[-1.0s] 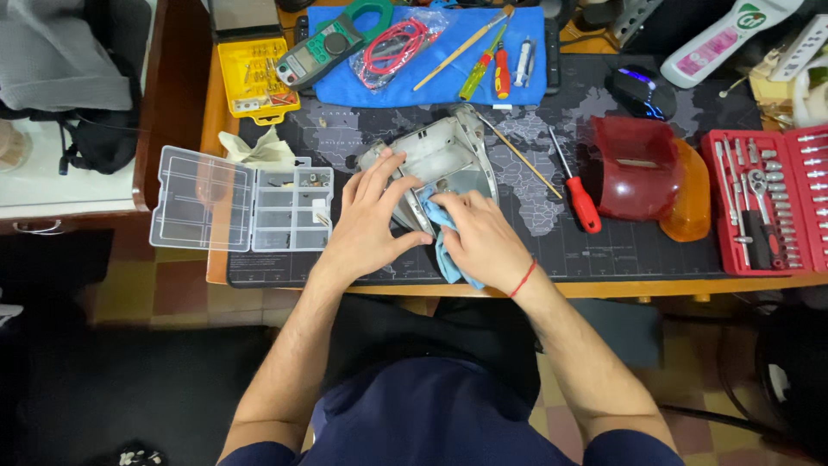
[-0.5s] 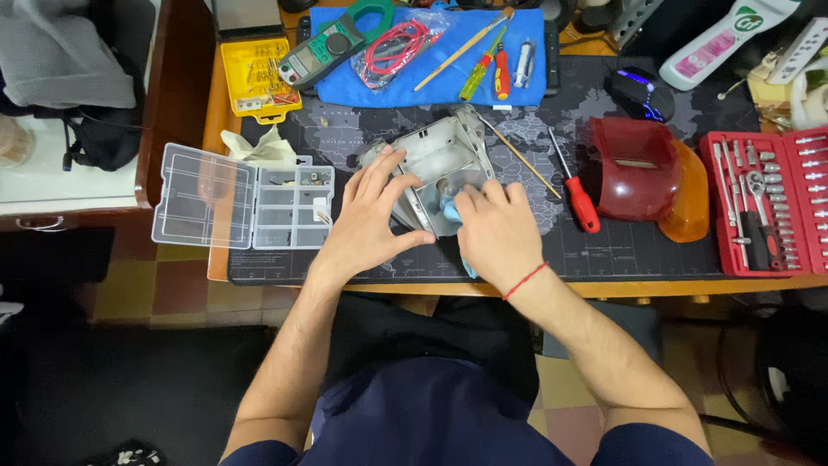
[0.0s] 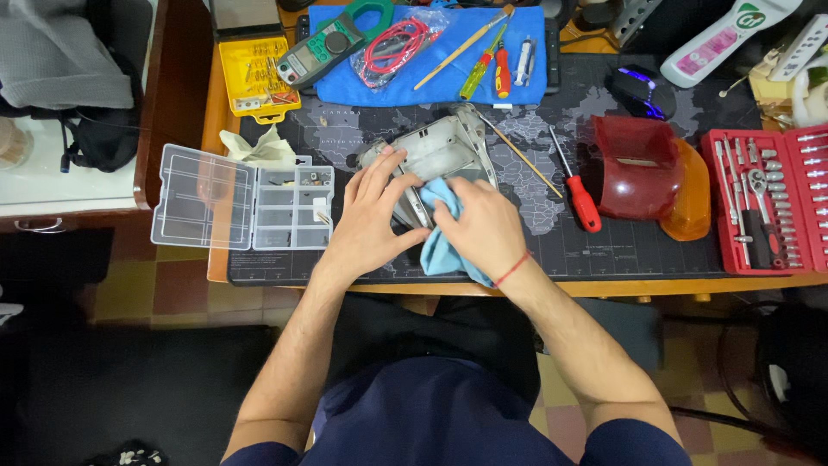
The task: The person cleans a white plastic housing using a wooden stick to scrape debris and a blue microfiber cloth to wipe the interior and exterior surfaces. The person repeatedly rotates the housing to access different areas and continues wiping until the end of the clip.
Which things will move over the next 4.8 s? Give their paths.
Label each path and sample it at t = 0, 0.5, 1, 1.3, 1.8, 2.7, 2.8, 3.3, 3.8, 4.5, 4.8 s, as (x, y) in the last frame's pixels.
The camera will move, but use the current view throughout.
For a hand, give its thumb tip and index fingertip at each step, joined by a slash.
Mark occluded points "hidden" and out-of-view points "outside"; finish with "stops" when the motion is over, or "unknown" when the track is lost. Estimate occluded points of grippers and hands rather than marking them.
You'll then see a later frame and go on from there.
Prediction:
light blue microfiber cloth: (442, 233) (462, 238) (430, 202) (434, 206) (440, 210) (443, 221) (446, 219) (440, 223) (437, 222) (522, 225) (446, 223)
left hand: (436, 237)/(419, 186) (428, 233)/(411, 181) (428, 232)/(409, 178) (427, 234)/(409, 171) (427, 233)/(410, 176) stops
right hand: (436, 204)/(446, 190) (469, 226)/(453, 209) (436, 211)/(424, 187) (431, 222)/(430, 199) (437, 219)/(428, 196) (446, 229)/(434, 217) (455, 229)/(440, 220) (434, 224)/(425, 206) (431, 217)/(425, 200) (457, 205)/(458, 200) (437, 220)/(439, 207)

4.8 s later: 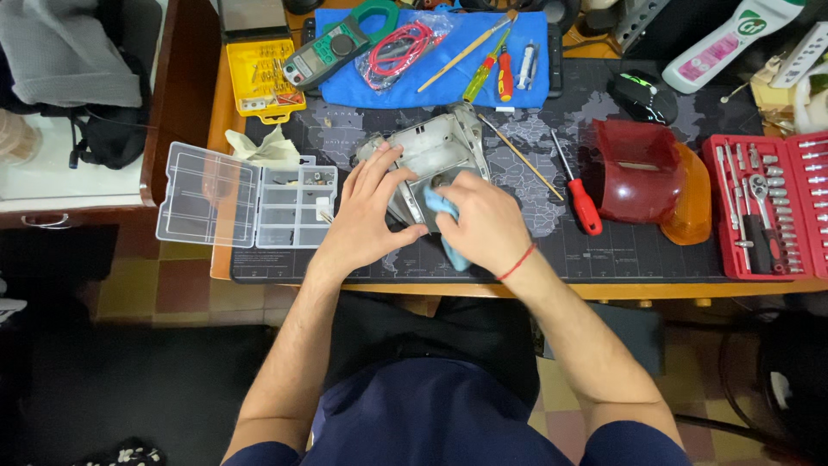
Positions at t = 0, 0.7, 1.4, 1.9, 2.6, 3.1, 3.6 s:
light blue microfiber cloth: (448, 224) (452, 222) (514, 221) (469, 207) (450, 198) (460, 210) (459, 196)
right hand: (439, 220)/(442, 208) (457, 226)/(444, 215) (446, 217)/(439, 209) (479, 200)/(470, 182) (455, 193)/(441, 182) (464, 185)/(454, 177) (459, 180)/(456, 179)

